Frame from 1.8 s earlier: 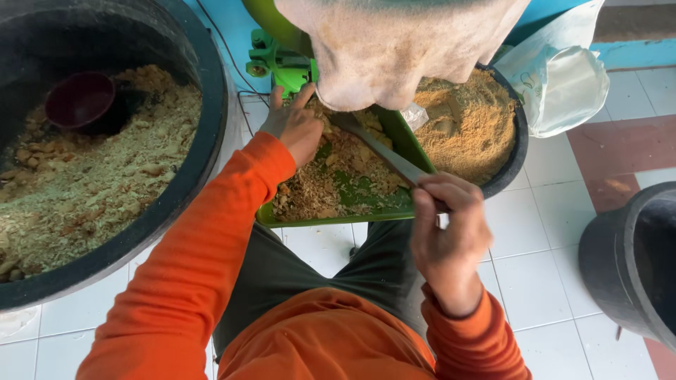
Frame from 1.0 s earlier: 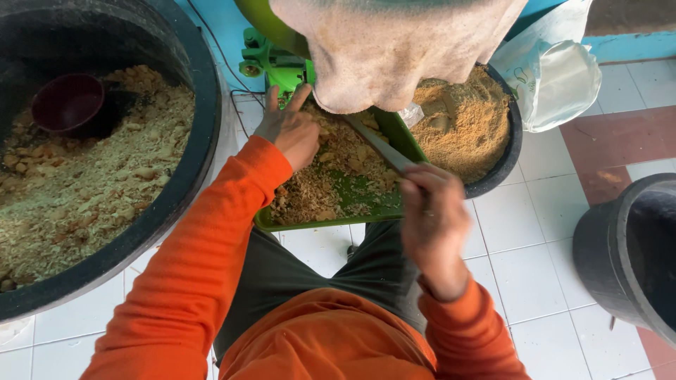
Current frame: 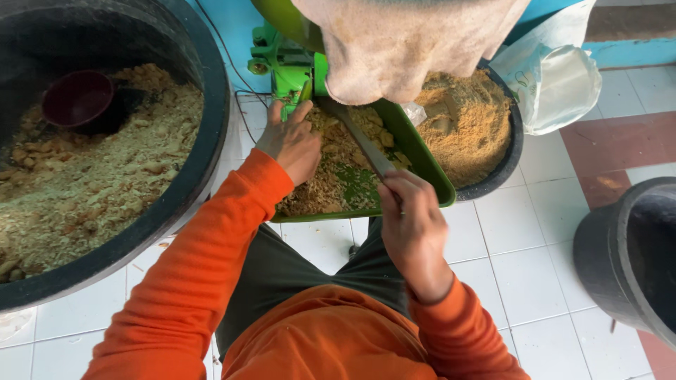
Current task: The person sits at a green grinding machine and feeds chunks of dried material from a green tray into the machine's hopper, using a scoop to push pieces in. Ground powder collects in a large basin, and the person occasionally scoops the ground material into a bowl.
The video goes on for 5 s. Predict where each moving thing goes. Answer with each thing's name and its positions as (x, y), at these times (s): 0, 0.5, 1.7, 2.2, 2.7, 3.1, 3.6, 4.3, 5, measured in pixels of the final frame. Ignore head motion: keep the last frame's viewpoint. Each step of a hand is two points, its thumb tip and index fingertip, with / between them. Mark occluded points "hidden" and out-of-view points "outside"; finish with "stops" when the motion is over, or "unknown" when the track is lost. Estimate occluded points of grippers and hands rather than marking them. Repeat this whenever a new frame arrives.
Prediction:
long wooden spatula: (369, 149) (435, 165) (374, 145) (413, 149) (402, 159) (383, 165) (365, 150) stops
left hand: (311, 153)/(306, 149) (329, 147)/(334, 131) (317, 160)/(309, 160) (320, 159)/(321, 151) (321, 162)/(319, 155) (320, 162)/(314, 156) (317, 165)/(311, 162) (324, 167)/(315, 159) (323, 168)/(318, 157)
right hand: (384, 186)/(395, 183) (483, 207)/(497, 208) (380, 181)/(387, 177) (453, 181)/(465, 180) (429, 191)/(437, 190) (402, 205)/(413, 203) (372, 190)/(377, 183) (367, 184)/(375, 175) (370, 191)/(368, 177)

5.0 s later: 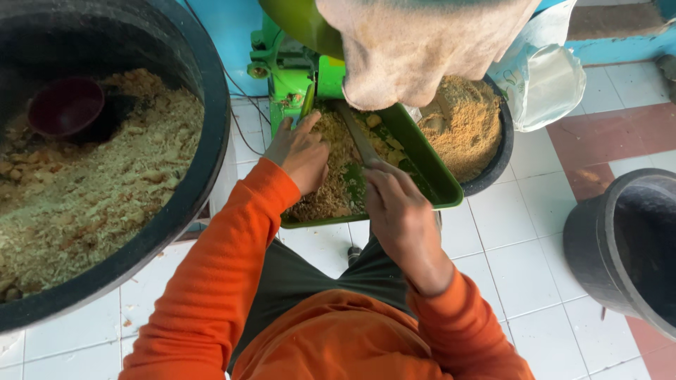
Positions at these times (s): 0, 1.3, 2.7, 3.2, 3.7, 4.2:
long wooden spatula: (364, 149) (372, 146) (375, 160) (361, 144) stops
right hand: (372, 188)/(369, 174) (381, 181)/(382, 169) (390, 204)/(391, 191) (363, 178)/(360, 157) (364, 173)/(361, 153) (359, 170)/(362, 150)

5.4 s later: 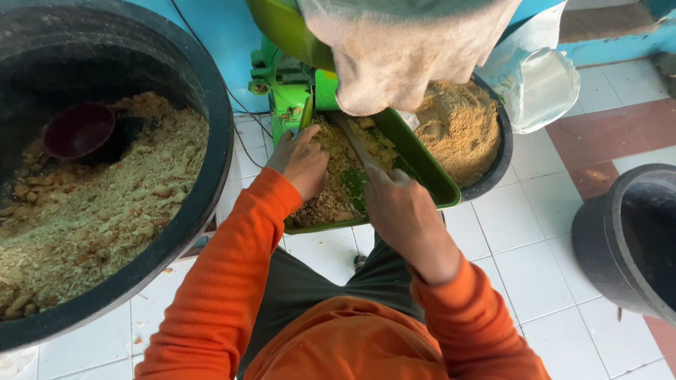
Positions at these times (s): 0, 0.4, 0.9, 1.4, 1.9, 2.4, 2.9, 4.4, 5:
long wooden spatula: (364, 156) (425, 164) (418, 166) (401, 161) (375, 149) (394, 149) (471, 184) (299, 96) (286, 93)
batch of tan dried chunks and crumbs: (336, 167) (344, 159) (343, 158) (341, 157) (334, 162) (337, 158) (341, 158) (323, 173) (339, 140)
left hand: (317, 172)/(313, 170) (320, 171)/(315, 167) (317, 171)/(313, 168) (315, 172)/(314, 167) (310, 174)/(310, 171) (313, 177)/(311, 170) (327, 172)/(326, 164) (323, 124)/(325, 120) (314, 122)/(317, 115)
right hand: (372, 182)/(370, 160) (465, 223)/(460, 197) (440, 202)/(436, 182) (414, 191)/(408, 171) (387, 176)/(381, 157) (408, 176)/(400, 157) (533, 237)/(514, 207) (335, 210)/(341, 222) (335, 161)/(334, 167)

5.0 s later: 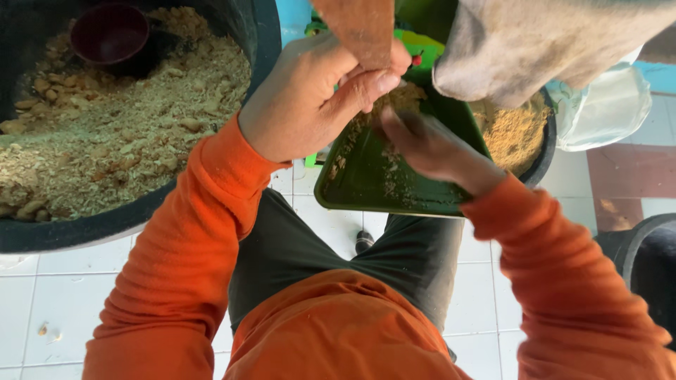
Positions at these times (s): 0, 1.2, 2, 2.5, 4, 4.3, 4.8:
long wooden spatula: (364, 37) (284, 56) (258, 104) (250, 90) (437, 146) (448, 157) (433, 158)
batch of tan dried chunks and crumbs: (389, 106) (401, 108) (405, 113) (400, 111) (429, 105) (399, 106) (438, 105)
left hand: (387, 80)/(391, 72) (366, 113)/(377, 105) (354, 142)/(366, 132) (349, 139)/(358, 134) (338, 147)/(335, 140) (353, 136)/(346, 139) (349, 158)/(348, 140)
right hand: (378, 127)/(371, 132) (410, 138)/(407, 176) (419, 173)/(433, 173) (420, 167)/(413, 165) (450, 172)/(480, 177) (479, 201)/(526, 209) (459, 200)/(499, 209)

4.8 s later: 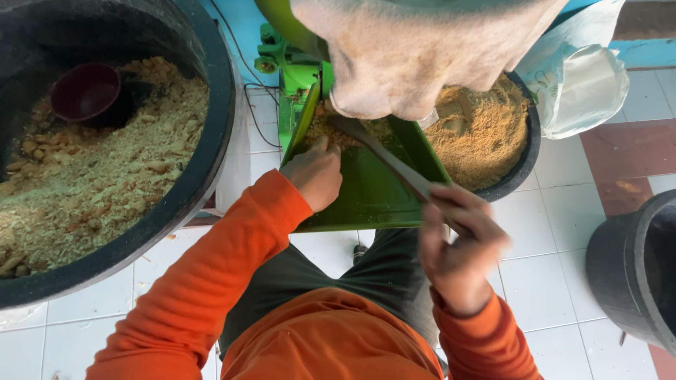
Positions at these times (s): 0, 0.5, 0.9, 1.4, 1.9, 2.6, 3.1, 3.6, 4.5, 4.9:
long wooden spatula: (399, 168) (379, 165) (430, 169) (413, 162) (412, 162) (400, 148) (445, 179) (419, 150) (385, 161) (425, 174)
batch of tan dried chunks and crumbs: (340, 129) (333, 131) (345, 126) (334, 127) (334, 125) (340, 127) (360, 116) (336, 113) (330, 116) hidden
left hand: (332, 176)/(330, 158) (334, 178)/(326, 180) (337, 169)/(327, 173) (338, 175)/(343, 151) (335, 173)/(348, 154) (335, 176)/(342, 157) (352, 134)/(354, 132) (345, 150)/(342, 151) (338, 180)/(336, 174) (344, 182)/(342, 177)
right hand: (431, 205)/(468, 210) (389, 195)/(414, 199) (458, 205)/(494, 215) (424, 202)/(445, 206) (426, 194)/(449, 201) (412, 184)/(427, 184) (484, 225)/(512, 226) (442, 185)/(461, 187) (392, 199)/(407, 199) (468, 224)/(496, 226)

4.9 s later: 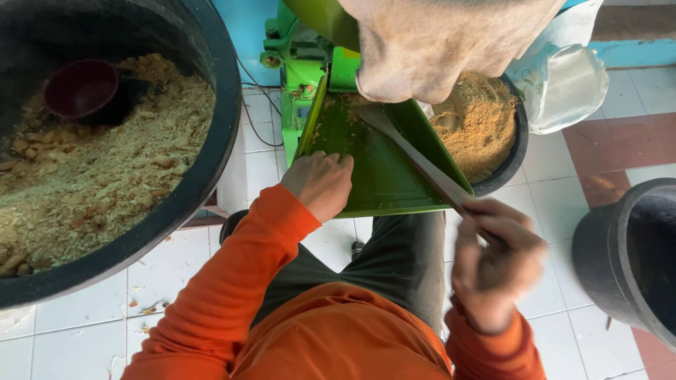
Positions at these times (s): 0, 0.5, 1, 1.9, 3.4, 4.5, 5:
long wooden spatula: (425, 166) (411, 171) (428, 171) (394, 141) (458, 172) (415, 166) (393, 137)
left hand: (341, 178)/(339, 173) (345, 178)/(342, 175) (346, 178)/(345, 174) (343, 180)/(342, 177) (372, 141)/(363, 135) (336, 167)/(334, 159) (348, 163)/(344, 159)
right hand: (467, 212)/(493, 212) (447, 206)/(469, 208) (460, 217)/(482, 222) (409, 180)/(420, 175) (512, 222)/(541, 232) (440, 202)/(458, 203) (402, 171)/(410, 167)

